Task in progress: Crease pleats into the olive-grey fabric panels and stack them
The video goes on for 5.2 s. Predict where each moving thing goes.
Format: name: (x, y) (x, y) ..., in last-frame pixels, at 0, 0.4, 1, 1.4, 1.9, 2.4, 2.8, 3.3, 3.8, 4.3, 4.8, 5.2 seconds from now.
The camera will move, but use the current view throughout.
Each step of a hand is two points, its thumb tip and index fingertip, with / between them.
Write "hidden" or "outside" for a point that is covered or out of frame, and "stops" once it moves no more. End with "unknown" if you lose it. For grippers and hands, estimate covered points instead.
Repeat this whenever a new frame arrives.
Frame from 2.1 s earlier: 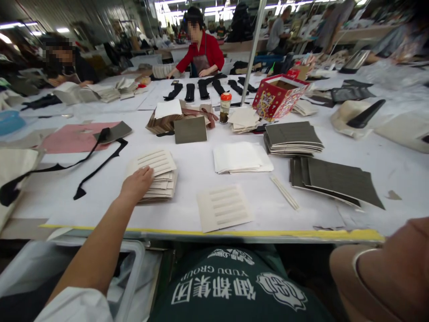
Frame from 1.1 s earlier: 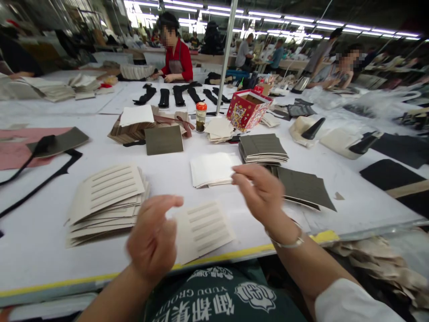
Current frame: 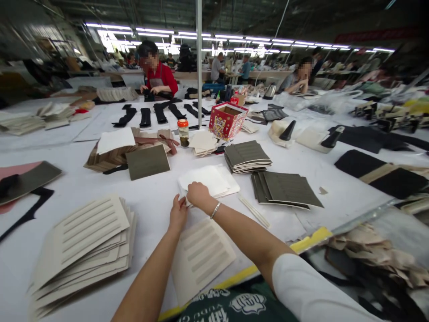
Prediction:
olive-grey fabric panel: (292, 189) (256, 189) (199, 188) (201, 223) (197, 238) (200, 238) (190, 241) (196, 235) stops
left hand: (187, 203)/(181, 193) (196, 210)/(193, 198) (210, 271)/(208, 236) (196, 261)/(191, 255) (194, 264)/(186, 255) (194, 268)/(187, 255) (191, 266)/(185, 255) (191, 264)/(186, 255) (192, 264)/(187, 253) (193, 264)/(187, 254) (194, 265)/(188, 256) (194, 265)/(189, 257)

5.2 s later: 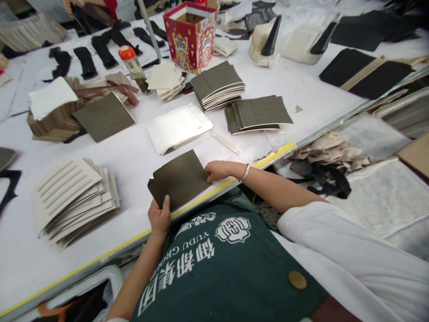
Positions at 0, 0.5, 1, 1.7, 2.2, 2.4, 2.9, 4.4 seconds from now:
left hand: (167, 197)/(165, 193) (167, 197)/(166, 193) (167, 203)/(167, 204) (169, 206)/(167, 210) (166, 206)/(156, 196) (189, 202)/(194, 191) (207, 194)/(209, 188) (209, 184)/(205, 181)
right hand: (210, 181)/(211, 180) (211, 181)/(211, 181) (211, 183)/(212, 182) (210, 185)/(213, 184) (210, 183)/(211, 182) (210, 183)/(210, 182) (202, 172)/(204, 173) (195, 155)/(195, 157)

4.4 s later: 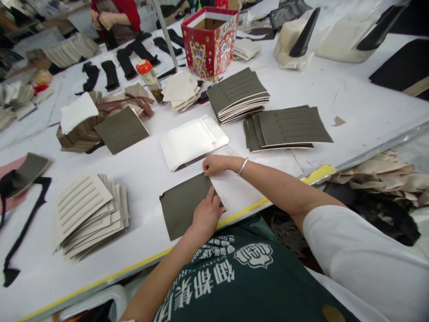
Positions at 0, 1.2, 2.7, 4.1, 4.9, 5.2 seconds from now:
left hand: (223, 209)/(218, 205) (182, 258)/(184, 244) (158, 200)/(161, 201) (191, 228)/(188, 223) (197, 222)/(194, 214) (196, 224)/(187, 219)
right hand: (209, 174)/(209, 176) (214, 227)/(204, 223) (165, 215)/(165, 204) (214, 216)/(211, 213) (203, 217)/(198, 210) (206, 214)/(207, 209)

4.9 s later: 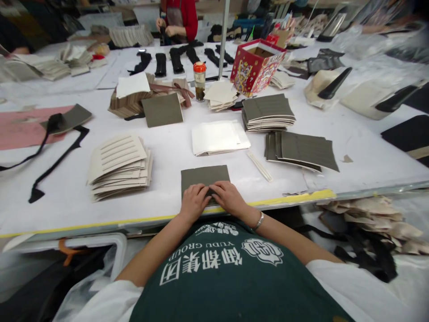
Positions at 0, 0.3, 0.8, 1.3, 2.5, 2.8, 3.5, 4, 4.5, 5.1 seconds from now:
flat cream creasing stick: (259, 165) (259, 165) (259, 165) (259, 165) (259, 165) (259, 165) (259, 165) (259, 165) (249, 160) (231, 153)
left hand: (208, 198)/(207, 192) (206, 200)/(199, 195) (204, 190)/(202, 188) (206, 184)/(204, 181) (198, 180)/(196, 172) (199, 183)/(195, 172) (203, 187)/(194, 173) (201, 217)/(196, 200) (209, 188)/(199, 172) unknown
right hand: (215, 195)/(212, 189) (217, 194)/(218, 192) (214, 187)/(212, 185) (212, 181)/(210, 179) (231, 184)/(224, 177) (237, 199)/(230, 194) (205, 188)/(208, 172) (220, 178)/(220, 167) (253, 161)/(252, 160) (226, 149)/(224, 154)

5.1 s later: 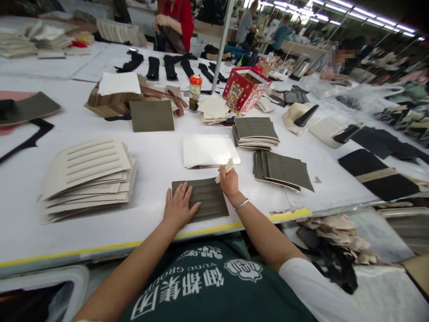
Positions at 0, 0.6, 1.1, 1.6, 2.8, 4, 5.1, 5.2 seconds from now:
olive-grey fabric panel: (200, 201) (200, 202) (198, 200) (199, 203) (185, 202) hidden (184, 204) (184, 204)
flat cream creasing stick: (225, 170) (245, 211) (192, 182) (249, 212) (220, 203) hidden (193, 189) (190, 186)
right hand: (222, 166)/(218, 170) (237, 206)/(234, 210) (188, 187)/(189, 190) (240, 207)/(236, 207) (210, 205)/(208, 209) unknown

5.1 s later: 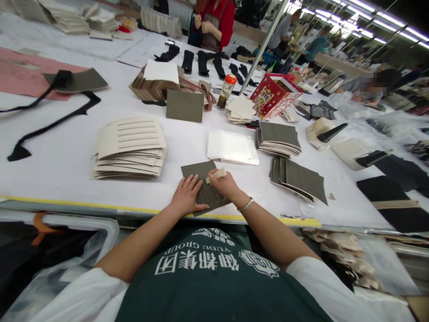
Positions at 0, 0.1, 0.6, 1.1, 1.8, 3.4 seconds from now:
flat cream creasing stick: (216, 175) (213, 172) (213, 178) (207, 169) (211, 187) (200, 188)
left hand: (207, 207)/(202, 182) (207, 207)/(202, 182) (208, 208)/(202, 181) (199, 205)/(192, 178) (199, 206)/(193, 178) (180, 191)/(188, 174)
right hand: (209, 172)/(207, 175) (207, 172)/(206, 174) (207, 175)/(205, 179) (202, 169)/(201, 172) (204, 188)/(203, 192) (195, 194)/(196, 198)

